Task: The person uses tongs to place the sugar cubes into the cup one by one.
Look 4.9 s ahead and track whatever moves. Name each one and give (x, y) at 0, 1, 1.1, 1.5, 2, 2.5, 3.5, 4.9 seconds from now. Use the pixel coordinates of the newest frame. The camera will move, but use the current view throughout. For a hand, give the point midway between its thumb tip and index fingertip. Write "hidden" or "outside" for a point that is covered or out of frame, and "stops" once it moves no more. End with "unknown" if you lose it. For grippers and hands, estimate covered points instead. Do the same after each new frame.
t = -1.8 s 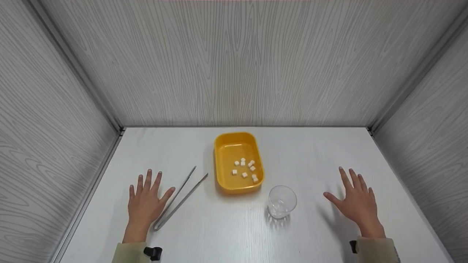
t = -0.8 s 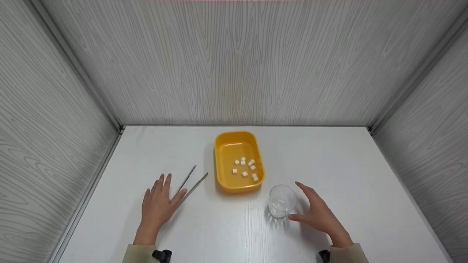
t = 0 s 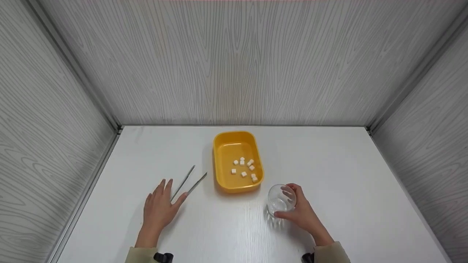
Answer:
metal tongs: (184, 194) (180, 198) (180, 199) (180, 199) (180, 198) (180, 197) (177, 187) (213, 179)
clear glass cup: (281, 200) (282, 187) stops
left hand: (176, 183) (171, 198) (169, 199) (168, 201) (169, 202) (167, 201) (167, 197) (199, 182)
right hand: (277, 195) (278, 181) stops

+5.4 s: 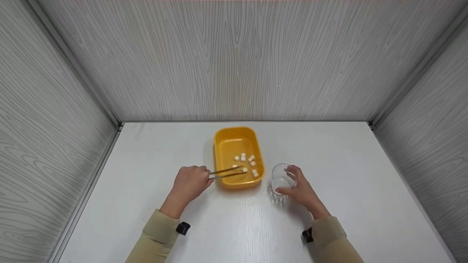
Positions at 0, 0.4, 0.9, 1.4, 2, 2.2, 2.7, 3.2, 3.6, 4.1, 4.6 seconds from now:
metal tongs: (219, 174) (221, 174) (223, 174) (218, 174) (228, 173) (235, 174) (247, 179) (248, 178) (236, 173) (219, 171) (213, 169)
white sugar cube: (245, 169) (245, 169) (245, 170) (243, 165) (261, 160) (270, 163) (281, 170) hidden hidden hidden hidden
left hand: (207, 174) (209, 175) (210, 174) (205, 176) (215, 175) (222, 177) (233, 180) (236, 179) (226, 174) (212, 171) (204, 170)

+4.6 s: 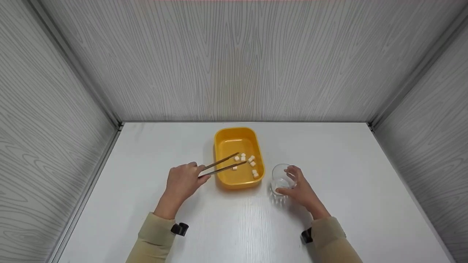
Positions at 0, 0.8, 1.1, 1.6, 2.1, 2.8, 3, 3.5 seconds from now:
metal tongs: (214, 169) (215, 170) (218, 170) (220, 170) (220, 171) (215, 167) (216, 166) (228, 172)
white sugar cube: (235, 168) (235, 168) (235, 168) (236, 167) (237, 168) (241, 155) (245, 152) (261, 159)
left hand: (204, 170) (203, 171) (203, 170) (204, 170) (204, 170) (204, 168) (206, 167) (218, 173)

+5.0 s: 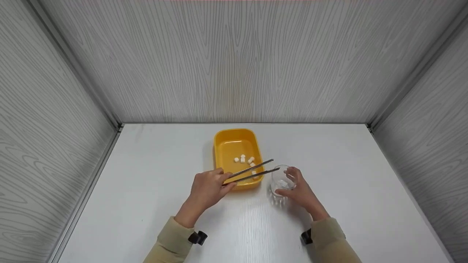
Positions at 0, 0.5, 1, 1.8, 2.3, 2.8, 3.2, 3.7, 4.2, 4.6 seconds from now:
metal tongs: (241, 175) (225, 174) (223, 175) (226, 176) (229, 176) (229, 176) (228, 176) (226, 175) stops
white sugar cube: (254, 172) (254, 172) (254, 172) (254, 172) (254, 172) (253, 173) (253, 173) (252, 169) (253, 165) (256, 163)
left hand: (231, 177) (216, 176) (213, 177) (215, 177) (216, 177) (216, 177) (217, 177) (215, 177) stops

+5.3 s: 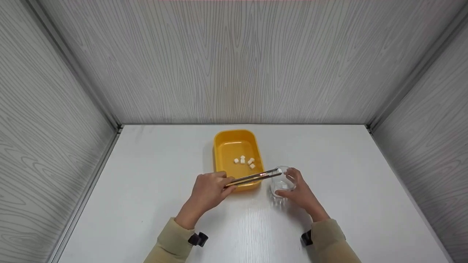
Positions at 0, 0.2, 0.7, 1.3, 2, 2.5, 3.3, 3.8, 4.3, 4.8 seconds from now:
metal tongs: (245, 180) (249, 181) (245, 179) (229, 175) (221, 178) (224, 179) (229, 179) stops
left hand: (233, 181) (236, 183) (234, 181) (218, 178) (211, 181) (215, 178) stops

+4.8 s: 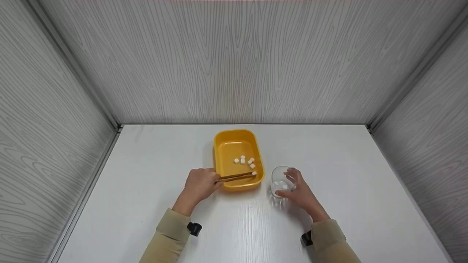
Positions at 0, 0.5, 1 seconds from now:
white sugar cube: (254, 173) (253, 168) (256, 160)

